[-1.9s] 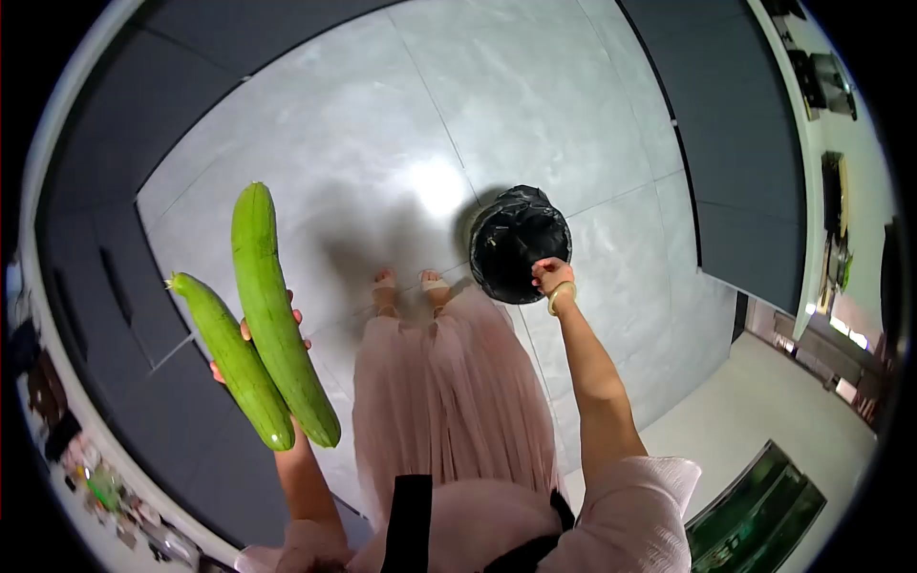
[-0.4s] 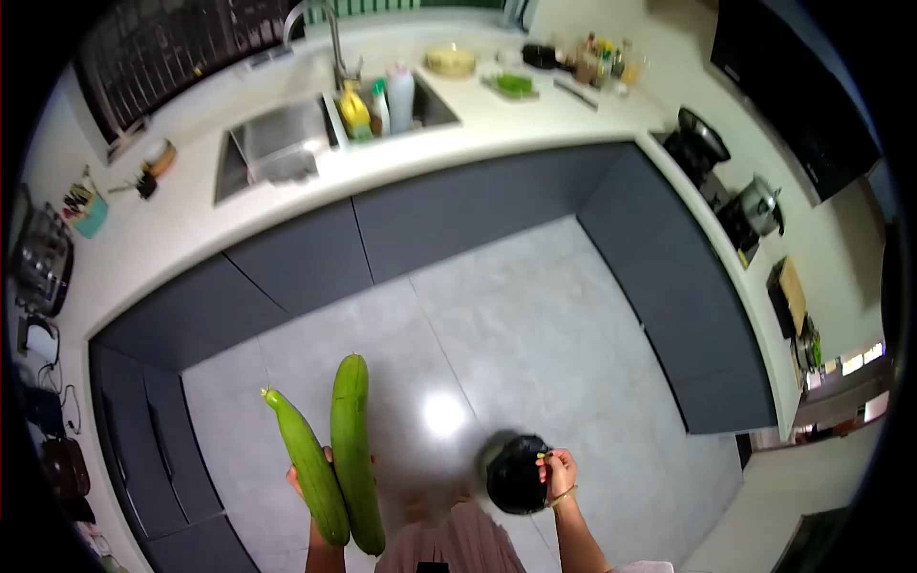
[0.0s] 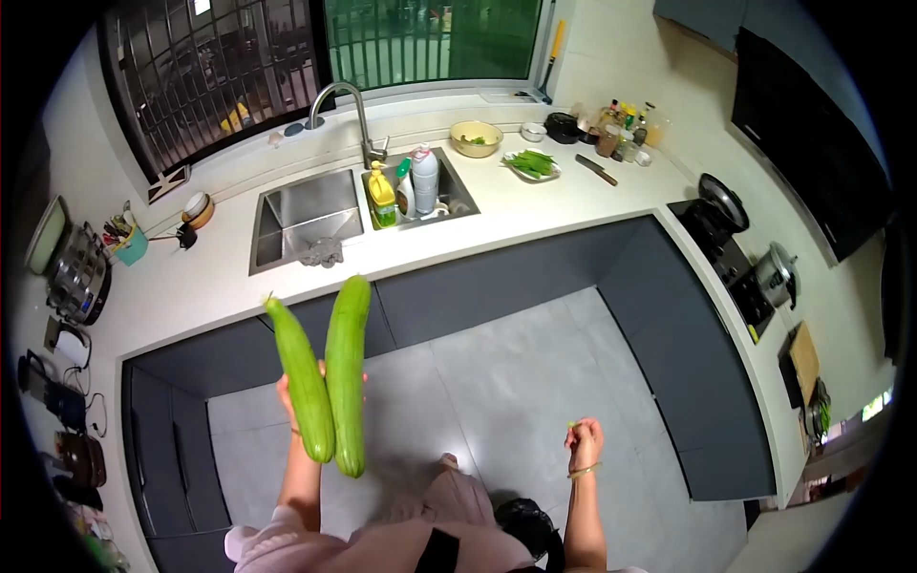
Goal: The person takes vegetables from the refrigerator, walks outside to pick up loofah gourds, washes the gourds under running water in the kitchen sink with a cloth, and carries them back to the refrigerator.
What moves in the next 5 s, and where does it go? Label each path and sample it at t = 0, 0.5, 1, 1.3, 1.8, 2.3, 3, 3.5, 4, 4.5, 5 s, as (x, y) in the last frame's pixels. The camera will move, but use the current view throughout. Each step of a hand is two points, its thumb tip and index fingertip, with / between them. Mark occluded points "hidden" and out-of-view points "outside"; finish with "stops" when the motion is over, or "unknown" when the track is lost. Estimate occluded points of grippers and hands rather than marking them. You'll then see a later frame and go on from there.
longer green loofah gourd: (345, 375) (392, 202) (435, 156) (456, 125) (460, 111) (402, 145) (311, 163) (311, 198) (319, 190) (326, 206) (330, 198)
shorter green loofah gourd: (304, 378) (359, 209) (407, 164) (435, 134) (441, 121) (383, 158) (292, 177) (292, 198) (281, 191) (303, 248) (303, 244)
small green vegetable scrap: (573, 424) (517, 192) (490, 120) hidden hidden hidden hidden hidden hidden hidden hidden
left hand: (285, 373)/(326, 374) (347, 205)/(377, 205) (395, 156)/(415, 157) (432, 124)/(438, 124) (436, 114)/(449, 111) (372, 149)/(387, 137) (283, 173)/(302, 161) (289, 188)/(300, 196) (284, 187)/(287, 192) (303, 236)/(306, 252) (330, 191)/(334, 203)
right hand: (577, 426)/(578, 425) (519, 195)/(523, 193) (492, 114)/(502, 117) (481, 113)/(478, 116) (479, 118)/(475, 122) (435, 127)/(428, 128) (377, 155)/(378, 148) (311, 178)/(314, 187) (337, 169)/(341, 176) (347, 195)/(350, 207) (336, 193)/(345, 190)

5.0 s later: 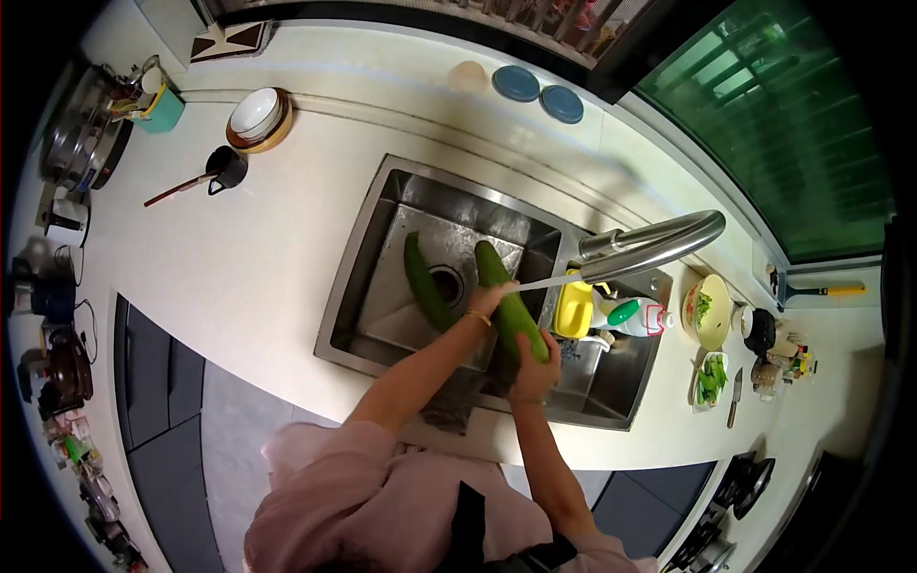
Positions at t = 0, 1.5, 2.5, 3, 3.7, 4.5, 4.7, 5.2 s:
longer green loofah gourd: (510, 304) (531, 322) (448, 312) (414, 308) (324, 244) (312, 243) stops
shorter green loofah gourd: (423, 284) (423, 284) (423, 284) (423, 284) (425, 277) (490, 292) (477, 287) (498, 296)
left hand: (515, 280)/(507, 286) (500, 253)/(519, 259) (457, 310)/(461, 317) (382, 335)/(406, 285) (295, 278)/(307, 230) (363, 268)/(365, 254) (463, 301)/(461, 291) (523, 231)/(516, 237)
right hand: (526, 340)/(541, 334) (582, 380)/(560, 366) (467, 276)/(474, 284) (509, 258)/(491, 263) (434, 318)/(447, 308) (495, 307)/(479, 309) (464, 309)/(467, 308) (480, 353)/(500, 337)

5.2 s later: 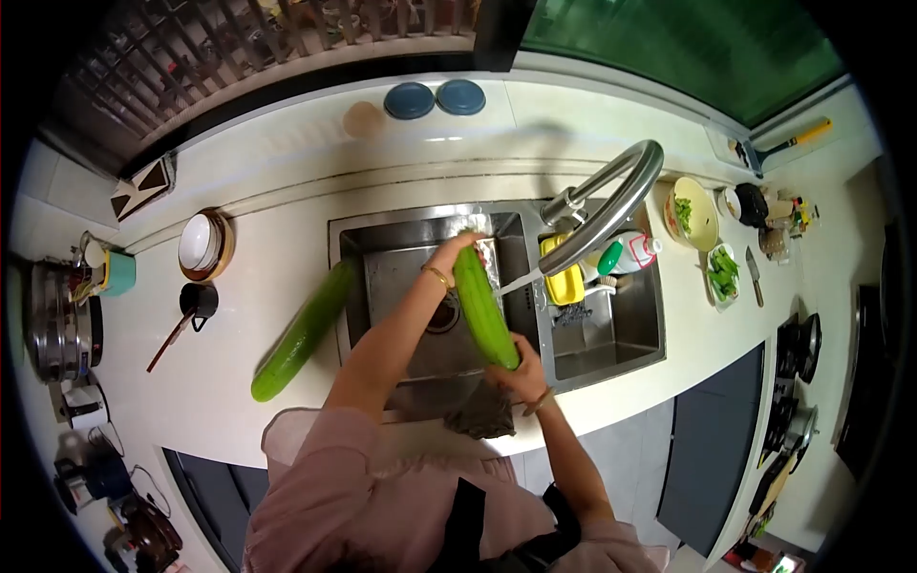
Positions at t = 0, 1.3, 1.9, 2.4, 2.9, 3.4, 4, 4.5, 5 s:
shorter green loofah gourd: (481, 308) (486, 298) (466, 290) (418, 297) (326, 381) (313, 377) (321, 390) (306, 378) (302, 376)
gray dishcloth: (481, 413) (481, 413) (481, 413) (481, 413) (471, 416) (433, 412) (378, 432) (346, 424) (311, 417)
left hand: (479, 235)/(476, 243) (495, 279)/(499, 288) (455, 254)/(468, 265) (432, 293)/(429, 291) (329, 372)/(328, 369) (295, 380)/(312, 374) (321, 415)/(284, 363) (301, 396)/(270, 338) (295, 396)/(274, 331)
right hand: (491, 363)/(502, 339) (500, 344)/(509, 326) (503, 294)/(490, 319) (591, 208)/(588, 191) (474, 435)/(468, 408) (437, 425)/(433, 410) (392, 456)/(378, 436) (340, 445)/(339, 431) (294, 454)/(285, 424)

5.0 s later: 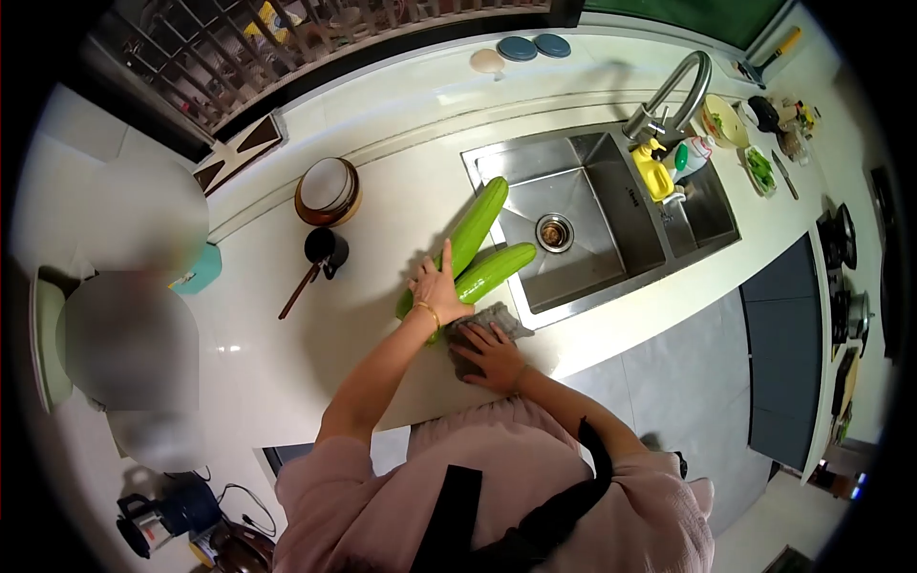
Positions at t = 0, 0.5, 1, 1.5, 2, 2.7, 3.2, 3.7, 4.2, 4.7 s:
longer green loofah gourd: (464, 242) (458, 227) (468, 228) (454, 220) (453, 254) (456, 223) (411, 204) (442, 219) (452, 247) (447, 257)
shorter green loofah gourd: (480, 278) (460, 267) (471, 272) (454, 254) (420, 259) (411, 245) (362, 241) (397, 244) (427, 267) (471, 292)
gray dishcloth: (480, 334) (478, 307) (465, 307) (474, 274) (456, 211) (485, 249) (463, 193) (505, 318) (546, 339) (543, 326)
left hand: (469, 307)/(442, 241) (454, 288)/(435, 225) (461, 293)/(442, 218) (449, 271)/(438, 217) (412, 258)/(436, 252) (394, 227)/(449, 219) (343, 227)/(415, 208) (383, 234)/(434, 216) (432, 285)/(439, 268) (461, 328)/(432, 263)
right hand: (469, 379)/(457, 345) (458, 350)/(454, 307) (447, 326)/(447, 291) (458, 281)/(452, 268) (454, 207)/(458, 183) (484, 246)/(488, 233) (420, 220)/(419, 194) (512, 321)/(504, 291) (567, 324)/(568, 309) (549, 317)/(545, 302)

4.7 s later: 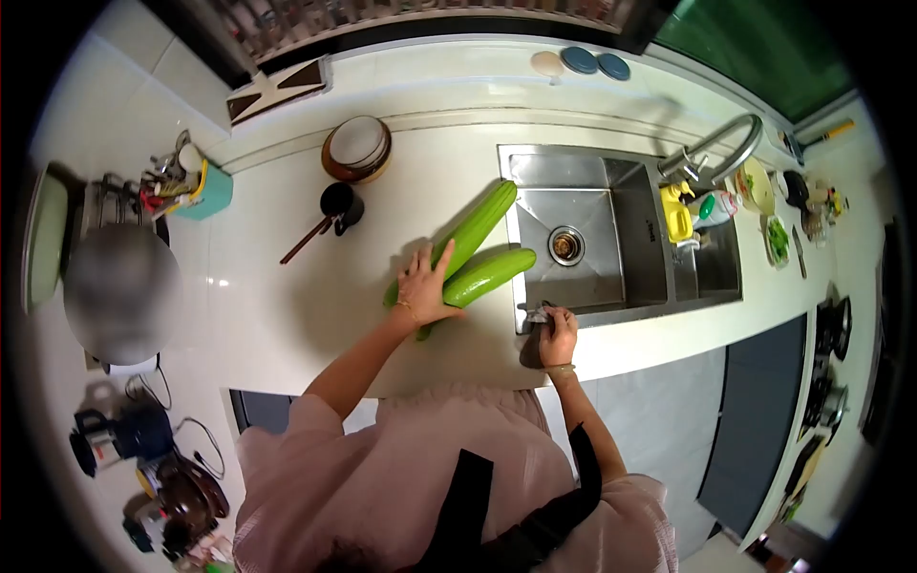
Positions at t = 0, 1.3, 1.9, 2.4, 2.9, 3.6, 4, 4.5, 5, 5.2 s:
longer green loofah gourd: (461, 242) (443, 209) (436, 214) (436, 214) (436, 214) (436, 214) (436, 214) (435, 210) (443, 212) (448, 215)
shorter green loofah gourd: (476, 282) (464, 295) (464, 295) (478, 281) (470, 263) (458, 244) (456, 245) (461, 248) (462, 251) (467, 253)
gray dishcloth: (537, 332) (414, 235) (465, 271) (450, 297) (465, 281) (491, 312) (621, 317) (626, 317) stops
left hand: (458, 315)/(446, 244) (390, 266)/(401, 269) (381, 293)/(373, 290) (437, 327)/(427, 296) (439, 299)/(444, 299) (433, 292)/(424, 275) (429, 291)/(415, 280) (426, 286)/(408, 268) (442, 222)/(419, 202) (443, 224)/(428, 215)
right hand: (545, 325)/(545, 310) (435, 235)/(415, 223) (475, 277)/(452, 259) (472, 304)/(452, 288) (478, 304)/(461, 285) (498, 348)/(494, 322) (616, 339)/(626, 309) (629, 314)/(640, 304) (460, 275)/(473, 271) (442, 259)/(467, 263)

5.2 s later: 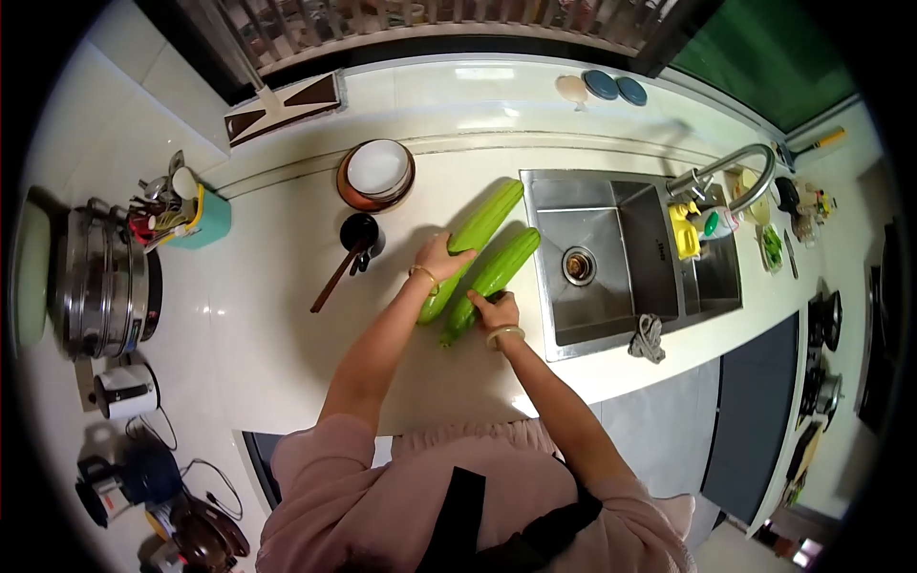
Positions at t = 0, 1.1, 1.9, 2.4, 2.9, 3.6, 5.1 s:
longer green loofah gourd: (470, 244) (566, 316) (681, 358) (725, 432) (694, 540) outside outside
shorter green loofah gourd: (491, 282) (597, 351) (692, 401) (716, 462) (677, 559) outside outside
left hand: (473, 256)/(454, 245) (571, 328)/(597, 337) (695, 372)/(709, 378) (745, 441)/(743, 461) (705, 558)/(691, 571) outside outside
right hand: (472, 292)/(494, 293) (596, 384)/(618, 368) (693, 436)/(715, 421) (711, 487)/(720, 488) outside outside outside

